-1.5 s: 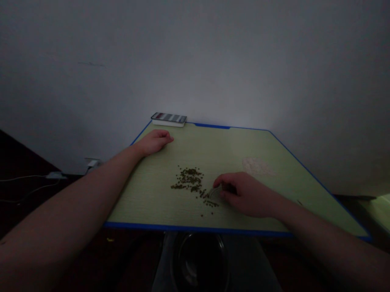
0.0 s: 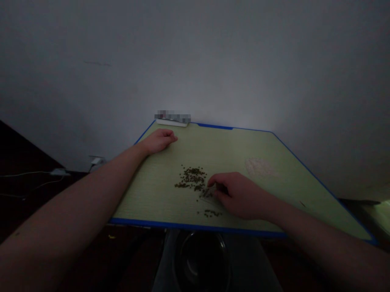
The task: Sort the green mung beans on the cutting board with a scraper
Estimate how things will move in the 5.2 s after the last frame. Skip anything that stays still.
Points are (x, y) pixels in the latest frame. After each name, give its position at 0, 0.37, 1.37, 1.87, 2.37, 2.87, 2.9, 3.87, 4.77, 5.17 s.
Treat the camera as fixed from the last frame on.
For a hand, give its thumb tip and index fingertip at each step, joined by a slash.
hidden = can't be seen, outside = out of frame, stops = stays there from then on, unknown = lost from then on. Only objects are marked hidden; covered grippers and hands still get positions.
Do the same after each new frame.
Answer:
clear plastic protractor scraper: (208, 196) (203, 203) (203, 214) (210, 220) (223, 199) (220, 210) (221, 210) (224, 215) (220, 206) (213, 205)
right hand: (218, 193)/(209, 191) (209, 198)/(197, 199) (213, 209)/(200, 210) (225, 236)/(215, 230) (234, 203)/(227, 202) (237, 218)/(226, 216) (239, 219)/(227, 216) (241, 221)/(230, 220) (235, 214)/(224, 212) (227, 213)/(217, 212)

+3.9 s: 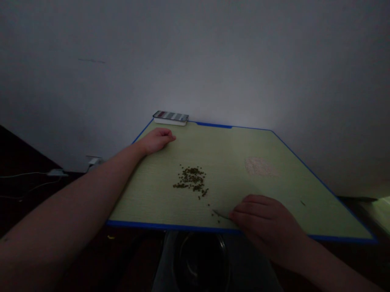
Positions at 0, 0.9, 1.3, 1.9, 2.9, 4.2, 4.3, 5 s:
clear plastic protractor scraper: (223, 215) (219, 207) (212, 206) (211, 208) (214, 201) (211, 192) (214, 186) (210, 181)
right hand: (240, 221)/(229, 220) (235, 214)/(223, 212) (226, 213)/(216, 213) (225, 215)/(217, 215) (226, 212)/(217, 208) (222, 200)/(215, 199) (225, 194)/(219, 195) (223, 189)/(218, 191)

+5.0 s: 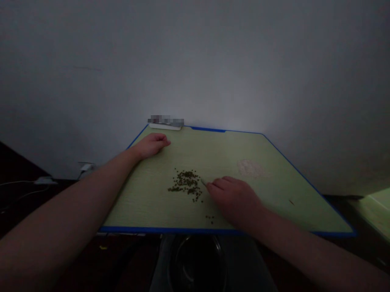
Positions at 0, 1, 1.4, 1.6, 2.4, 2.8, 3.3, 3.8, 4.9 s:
clear plastic protractor scraper: (205, 184) (201, 173) (200, 169) (188, 172) (203, 173) (217, 176) (224, 188) (218, 190) (204, 190)

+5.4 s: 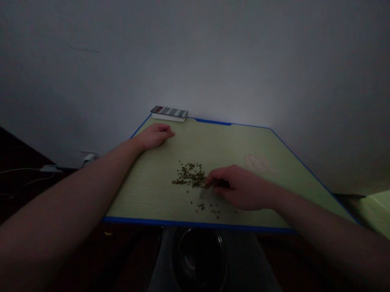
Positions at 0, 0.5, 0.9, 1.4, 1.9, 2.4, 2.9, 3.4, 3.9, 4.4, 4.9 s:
clear plastic protractor scraper: (208, 192) (223, 197) (200, 192) (191, 193) (208, 212) (195, 200) (212, 218) (232, 197) (228, 180) (222, 197) (230, 180)
pile of green mung beans: (191, 176) (193, 178) (190, 176) (182, 175) (191, 176) (188, 175) (193, 177) stops
right hand: (221, 191)/(211, 191) (230, 199)/(227, 198) (207, 190)/(207, 192) (198, 189)/(197, 188) (216, 212)/(212, 209) (205, 198)/(199, 201) (223, 217)/(217, 222) (252, 208)/(233, 196) (245, 188)/(228, 182) (245, 206)/(224, 195) (247, 193)/(231, 181)

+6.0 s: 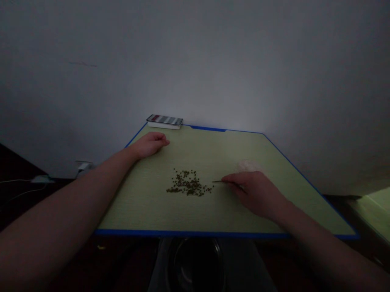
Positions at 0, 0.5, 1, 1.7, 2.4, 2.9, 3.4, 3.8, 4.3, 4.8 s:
clear plastic protractor scraper: (220, 181) (220, 204) (211, 206) (205, 218) (214, 210) (212, 195) (220, 187) (227, 175) (229, 157) (197, 146)
right hand: (234, 183)/(221, 182) (239, 208)/(221, 204) (229, 211)/(211, 205) (216, 214)/(213, 214) (232, 218)/(217, 214) (227, 206)/(216, 199) (231, 197)/(222, 194) (235, 182)/(233, 187) (235, 159)/(231, 159) (204, 152)/(201, 145)

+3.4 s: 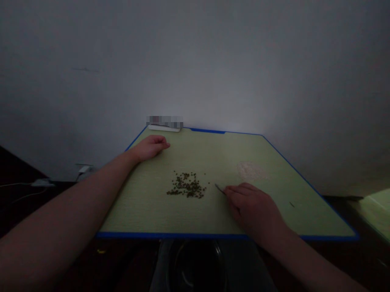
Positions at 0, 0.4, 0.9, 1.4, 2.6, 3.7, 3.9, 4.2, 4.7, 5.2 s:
clear plastic protractor scraper: (220, 189) (227, 176) (229, 159) (197, 148) (211, 183) (211, 188) (210, 185) (212, 195) (213, 200) (209, 197)
right hand: (231, 199)/(222, 196) (234, 183)/(233, 188) (235, 161)/(231, 161) (204, 154)/(201, 147) (224, 185)/(216, 188) (221, 192)/(218, 196) (221, 188)/(215, 191) (224, 198)/(213, 201) (224, 206)/(213, 207) (220, 201)/(210, 201)

